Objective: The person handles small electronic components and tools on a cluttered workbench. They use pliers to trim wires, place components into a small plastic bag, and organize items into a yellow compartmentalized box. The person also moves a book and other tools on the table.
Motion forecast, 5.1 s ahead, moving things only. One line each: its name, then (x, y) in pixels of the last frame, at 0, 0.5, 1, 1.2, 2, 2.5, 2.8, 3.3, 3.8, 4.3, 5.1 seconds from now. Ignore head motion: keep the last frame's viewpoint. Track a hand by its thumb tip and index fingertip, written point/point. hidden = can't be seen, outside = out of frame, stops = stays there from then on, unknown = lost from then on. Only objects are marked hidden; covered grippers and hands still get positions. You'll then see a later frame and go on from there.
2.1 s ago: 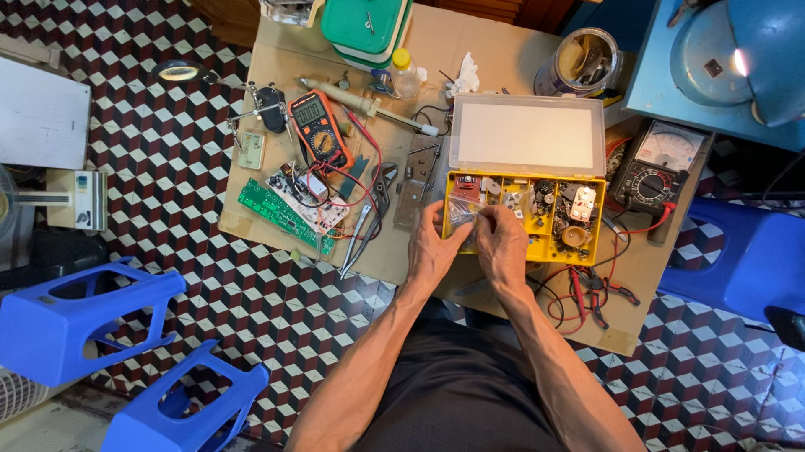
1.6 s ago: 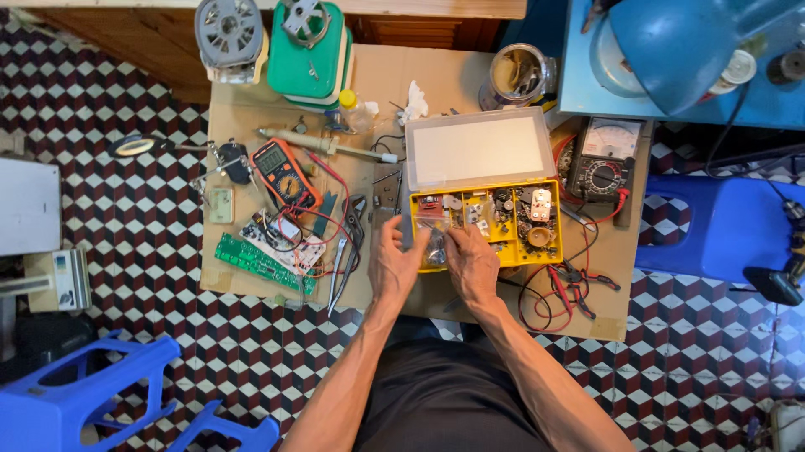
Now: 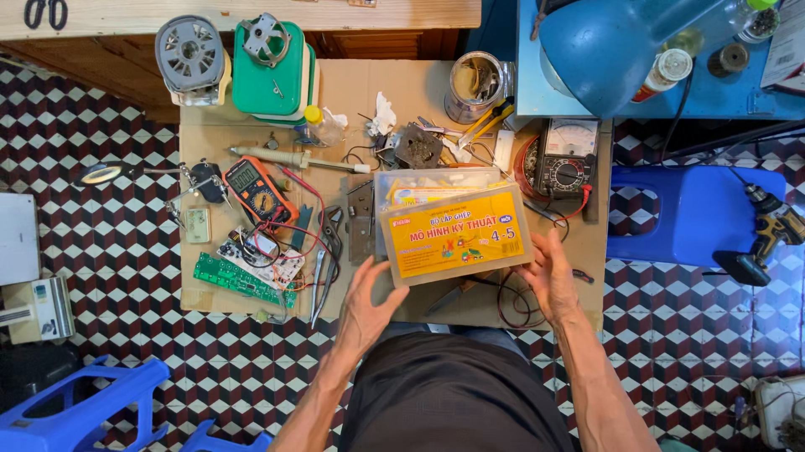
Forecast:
yellow compartment box with lid: (455, 235) (465, 233) (393, 158) (358, 99) (370, 90) (370, 90) (370, 90) hidden hidden hidden hidden
clear plastic box with yellow label: (434, 188) (434, 188) (434, 188) (434, 188) (434, 188) (417, 218) (415, 211) (374, 85) (377, 83) (369, 74) (376, 83)
left hand: (407, 294)/(386, 262) (423, 270)/(405, 265) (352, 195)/(354, 184) (341, 117)/(337, 119) (348, 126)/(335, 127) (383, 231)/(361, 213) (375, 216)/(358, 205) (328, 42)/(325, 53) (327, 86)/(330, 83) (325, 90)/(316, 69) (439, 186)/(440, 186)
right hand: (552, 236)/(522, 233) (509, 256)/(509, 247) (464, 179)/(450, 179) (439, 159)/(450, 154) (481, 264)/(497, 264) (460, 230)/(473, 220) (472, 225)/(475, 223) (416, 99)/(408, 117) (420, 103)/(433, 108) (431, 140)/(425, 142) (480, 270)/(476, 273)

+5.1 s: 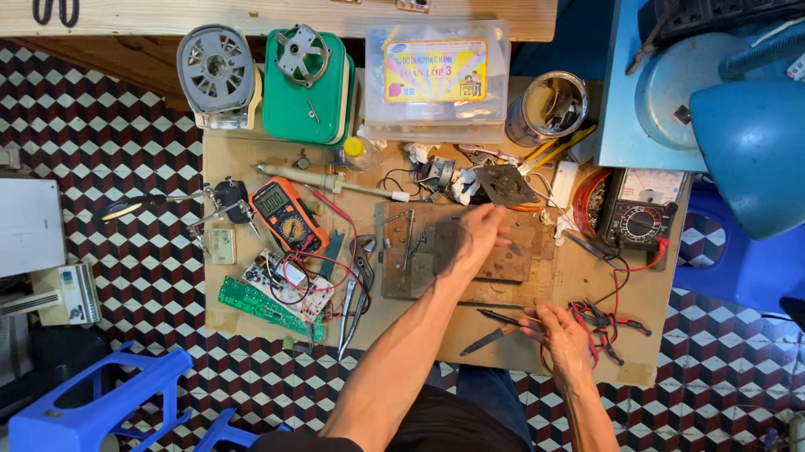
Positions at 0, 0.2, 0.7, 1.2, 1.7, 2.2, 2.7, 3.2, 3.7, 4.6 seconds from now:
small brown wooden block: (484, 251) (484, 251) (484, 257) (482, 268) stops
left hand: (501, 209)/(500, 205) (460, 250)/(457, 236) (443, 265)/(432, 255) (457, 224)/(459, 210) (467, 217)/(461, 211) (504, 246)/(497, 242) (566, 270)/(564, 264) (426, 293)/(430, 302) (410, 266)/(398, 260) (381, 263)/(383, 274)
right hand: (544, 307)/(536, 304) (548, 306)/(539, 300) (517, 289)/(533, 264) (520, 219)/(528, 214) (544, 242)/(538, 234) (566, 273)/(558, 266) (600, 282)/(592, 275) (606, 301)/(593, 299) (536, 359)/(526, 355) (486, 384)/(478, 386)

